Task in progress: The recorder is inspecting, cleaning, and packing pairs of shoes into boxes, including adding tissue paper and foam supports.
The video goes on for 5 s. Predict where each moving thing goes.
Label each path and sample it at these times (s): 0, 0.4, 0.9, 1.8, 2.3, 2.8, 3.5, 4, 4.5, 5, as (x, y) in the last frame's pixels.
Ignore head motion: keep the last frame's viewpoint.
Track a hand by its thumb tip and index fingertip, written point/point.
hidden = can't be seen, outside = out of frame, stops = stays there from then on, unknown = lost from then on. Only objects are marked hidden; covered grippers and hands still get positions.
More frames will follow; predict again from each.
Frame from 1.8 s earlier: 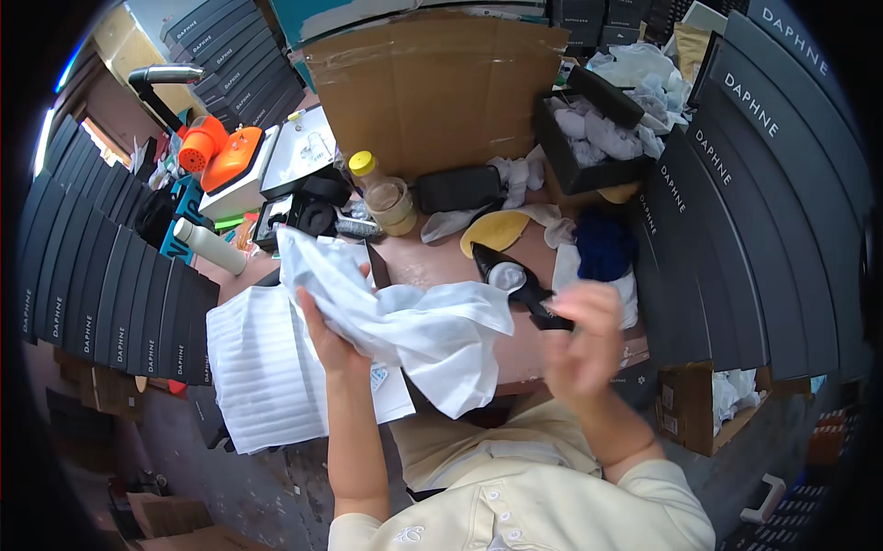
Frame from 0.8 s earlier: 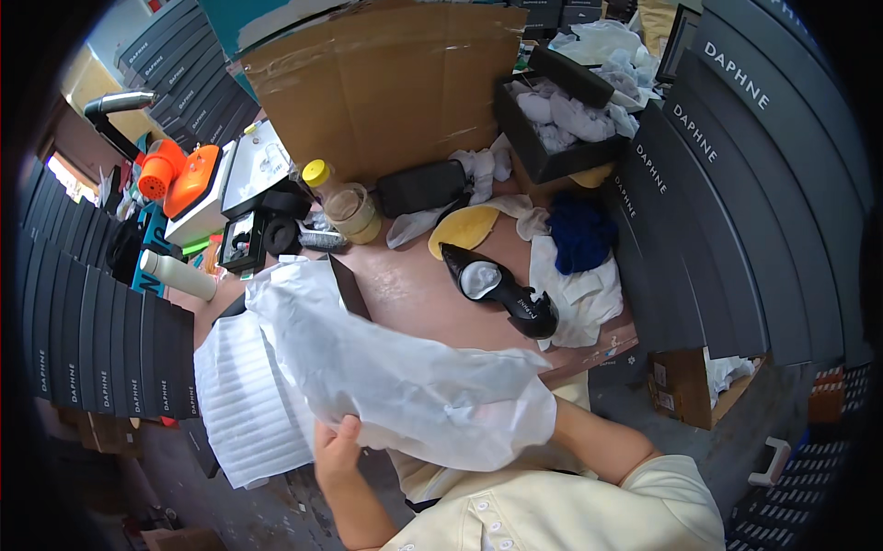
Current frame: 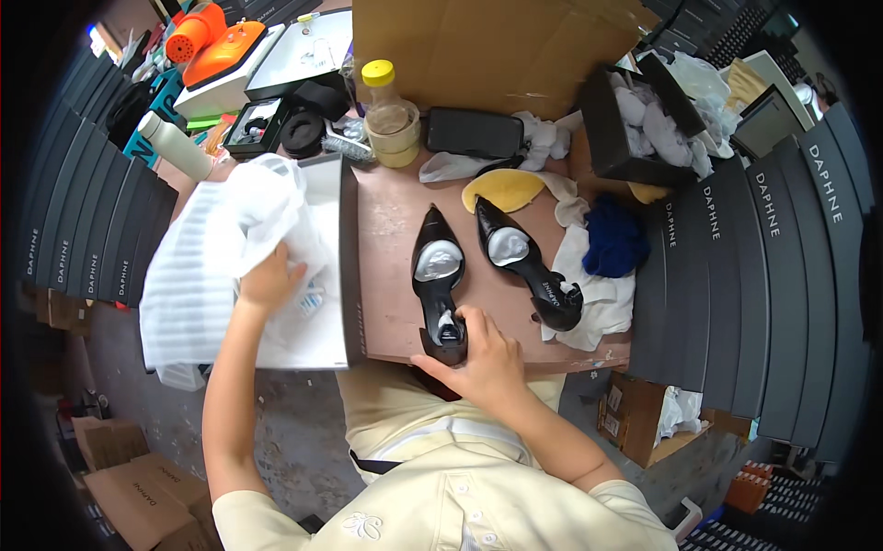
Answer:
black pointed high-heel shoe: (439, 282) (434, 277) (436, 291) (439, 271) (440, 261) (440, 286) stops
black pointed high-heel shoe: (527, 263) (527, 263) (527, 263) (527, 263) (527, 263) (527, 263) (491, 290) (493, 293) (487, 281) (484, 258)
white fabric dust bag: (269, 218) (263, 189) stops
crumpled tissue paper wad: (439, 260) (427, 266) (425, 272) hidden hidden hidden hidden hidden hidden hidden
crumpled tissue paper wad: (508, 247) (508, 247) (508, 247) (508, 247) (508, 247) (508, 247) (485, 275) (523, 219) (540, 194) (540, 194)
left hand: (297, 274)/(282, 257) (476, 359)/(443, 316) (466, 334)/(445, 314) (484, 343)/(453, 316) (482, 358)/(453, 332) (488, 364)/(444, 344) (541, 367)/(541, 334) (545, 361)/(545, 330) (547, 362)/(546, 331) (562, 355)/(556, 330)
right hand: (426, 358)/(463, 316) (446, 266)/(446, 249) (452, 264)/(444, 247) (434, 287)/(447, 263) (399, 296)/(432, 275) (476, 292)/(467, 294) (506, 282)/(491, 258) (527, 253)/(527, 232) (520, 286)/(521, 273) (485, 303)/(493, 268)

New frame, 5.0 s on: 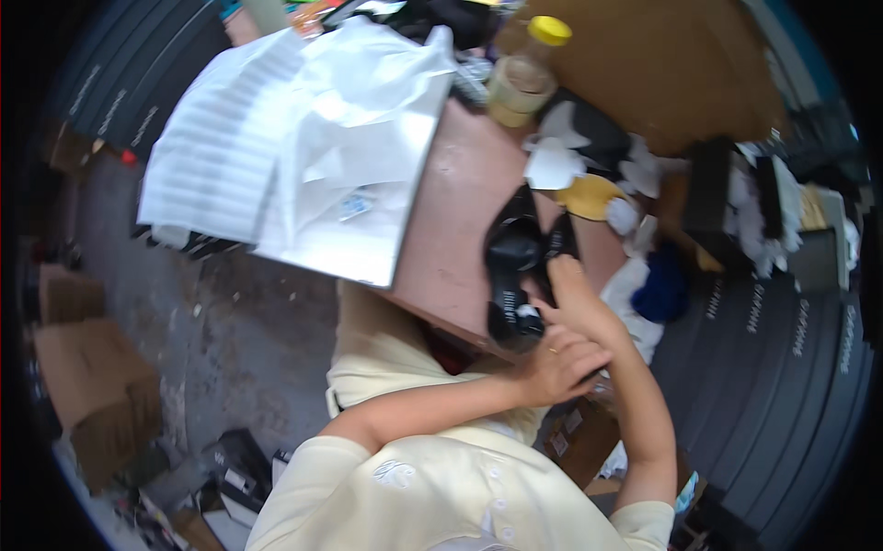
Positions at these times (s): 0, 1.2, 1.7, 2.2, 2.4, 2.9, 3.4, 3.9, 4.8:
black pointed high-heel shoe: (512, 269) (512, 269) (512, 269) (515, 259) (512, 262) (501, 279) (459, 293) (440, 321) (462, 281)
black pointed high-heel shoe: (561, 255) (551, 293) (599, 321) (678, 419) (671, 421) (606, 387) (616, 369) (613, 351) (581, 319)
left hand: (590, 374)/(607, 353) (599, 363)/(605, 331) (497, 363)/(474, 300) (504, 344)/(497, 294) (499, 340)/(486, 294) (503, 340)/(483, 303) (479, 377)/(452, 341) (477, 396)/(443, 364) (515, 333)/(470, 287)
right hand: (532, 295)/(550, 264) (645, 306)/(614, 283) (612, 356)/(619, 340) (725, 429)/(692, 398) (723, 428)/(691, 396) (718, 418)/(688, 390) (717, 416)/(695, 378) (717, 402)/(697, 362) (588, 323)/(602, 306)

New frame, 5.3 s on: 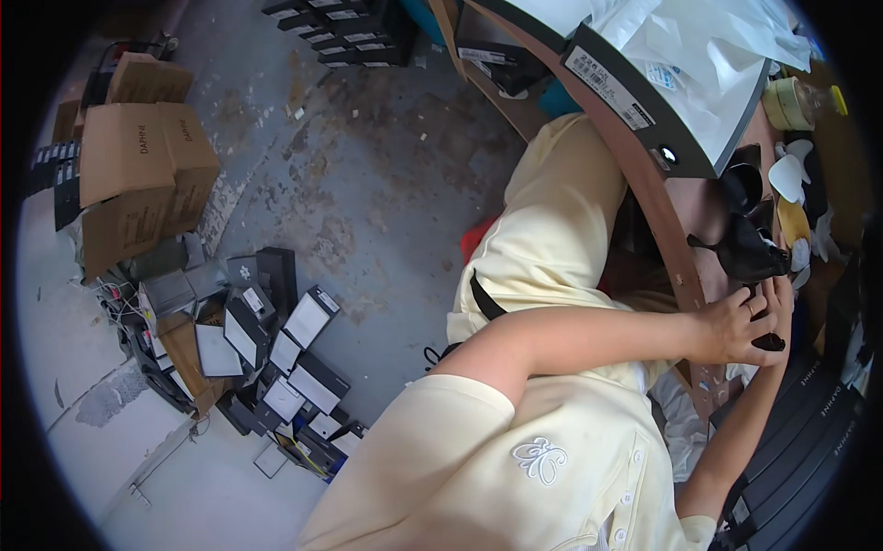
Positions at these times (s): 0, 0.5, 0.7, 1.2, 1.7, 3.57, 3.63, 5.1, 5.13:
black pointed high-heel shoe: (742, 220) (742, 220) (742, 220) (742, 220) (758, 202) (694, 231) (694, 229) (695, 240) (697, 240)
black pointed high-heel shoe: (770, 337) (771, 341) (770, 344) (764, 263) (760, 271) (753, 320) (753, 321) (742, 298) (744, 298)
left hand: (753, 351)/(777, 355) (756, 351)/(777, 362) (756, 353)/(777, 361) (750, 357)/(774, 361) (735, 281)/(753, 211) (631, 202)/(672, 244) (627, 200)/(670, 243) (618, 212)/(649, 242) (619, 212)/(649, 243)
right hand: (755, 291)/(759, 269) (749, 285)/(751, 262) (746, 284)/(749, 261) (769, 276)/(765, 243) (718, 330)/(750, 314) (722, 404)/(720, 370) (721, 408)/(717, 371) (725, 382)/(713, 353) (726, 382)/(715, 354)

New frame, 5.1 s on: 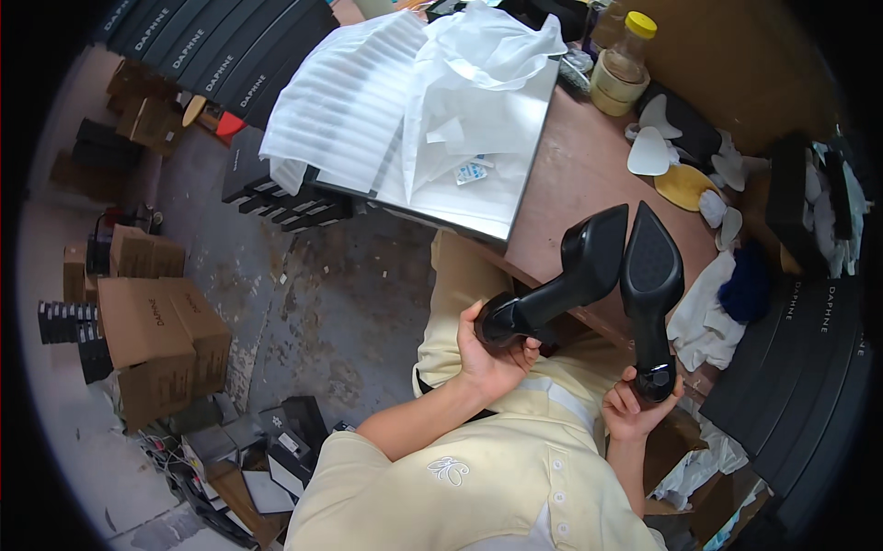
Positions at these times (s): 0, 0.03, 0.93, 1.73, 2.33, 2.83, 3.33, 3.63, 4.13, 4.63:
black pointed high-heel shoe: (566, 280) (567, 279) (598, 231) (605, 235) (605, 235) (605, 235) (605, 235) (605, 235) (605, 235) (595, 229)
black pointed high-heel shoe: (651, 296) (653, 295) (649, 269) stops
crumpled tissue paper wad: (712, 208) (712, 208) (712, 208) (712, 208) (712, 208) (712, 208) (712, 208) (712, 208) (707, 219) (642, 263)
flat white toe insert: (648, 153) (648, 153) (648, 153) (669, 146) (602, 215) (631, 198) (631, 198) (631, 198) hidden hidden
curved translucent toe support: (658, 117) (658, 117) (658, 117) (658, 117) (658, 117) (658, 117) (653, 132) (658, 165) (624, 187) (591, 207)
flat white toe insert: (730, 227) (730, 227) (730, 227) (679, 240) (629, 251) (647, 245) hidden hidden hidden hidden
curved translucent toe support: (728, 165) (728, 165) (728, 165) (728, 165) (728, 165) (723, 176) (630, 243) stops
left hand: (476, 299)/(516, 307) (476, 298)/(516, 307) (600, 335)/(597, 228) (638, 167)/(658, 139) (578, 236)/(597, 216) (622, 191)/(620, 175) (646, 120)/(656, 115) (635, 169)/(654, 156) (585, 216)/(590, 204) (589, 203)/(608, 183)
right hand: (682, 375)/(646, 360) (684, 375)/(647, 360) (699, 314)/(696, 290) (718, 279)/(720, 267) (626, 273)/(632, 249) (725, 179)/(738, 190) (637, 253)/(639, 249) (661, 236)/(674, 233) (700, 233)/(717, 214) (645, 280)/(650, 260)

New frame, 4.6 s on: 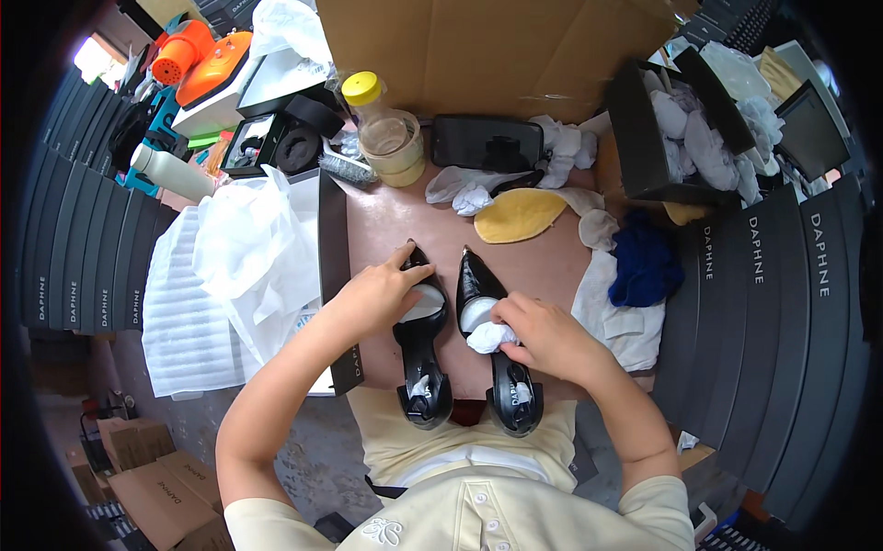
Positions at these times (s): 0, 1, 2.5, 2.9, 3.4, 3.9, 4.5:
black pointed high-heel shoe: (419, 337) (416, 320) (431, 345) (440, 347) (416, 370) (423, 351) (453, 439)
white fabric dust bag: (251, 237) (251, 237) (251, 237) (251, 237) (221, 243) (341, 314) (255, 208)
crumpled tissue paper wad: (472, 200) (470, 203) (429, 304) hidden hidden hidden hidden
crumpled tissue paper wad: (490, 337) (490, 313) stops
left hand: (417, 299)/(430, 267) (483, 319)/(496, 275) (419, 327)/(433, 264) (425, 312)/(437, 263) (200, 300)/(179, 293) (373, 332)/(280, 241) (220, 237)/(225, 250)
right hand: (507, 344)/(502, 325) (487, 217)/(477, 191) (451, 312)/(459, 305) (462, 311)/(458, 281) (281, 289)/(271, 280) (417, 418)/(417, 380) (541, 546)/(565, 527)

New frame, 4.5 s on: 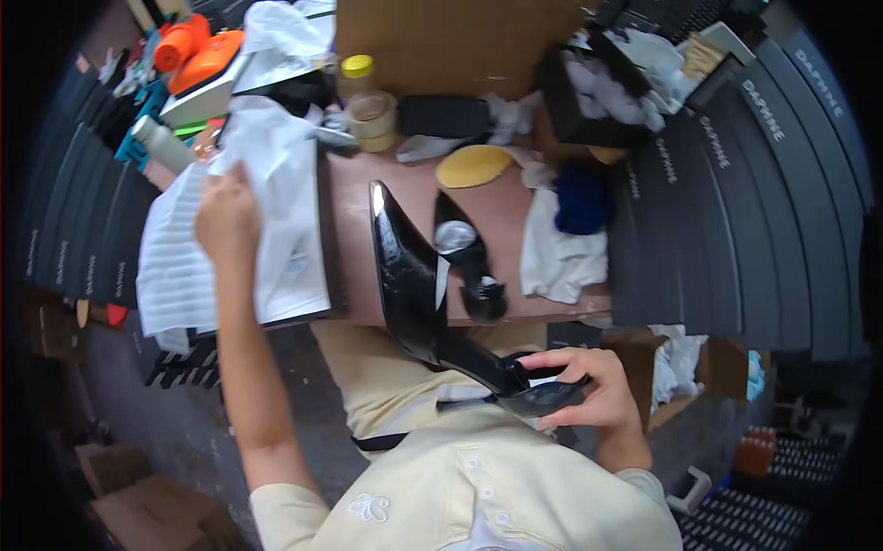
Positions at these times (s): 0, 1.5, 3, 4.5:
white fabric dust bag: (265, 152) (385, 248) (270, 249) (274, 261)
white fabric dust bag: (283, 234) (283, 234) (424, 163) (427, 150)
left hand: (238, 165)/(233, 185) (447, 342)/(452, 323) (234, 268)/(207, 271) (365, 136)/(351, 88)
right hand: (543, 426)/(561, 396) (453, 317)/(443, 288) (453, 230)/(447, 123) (399, 259)/(371, 238)

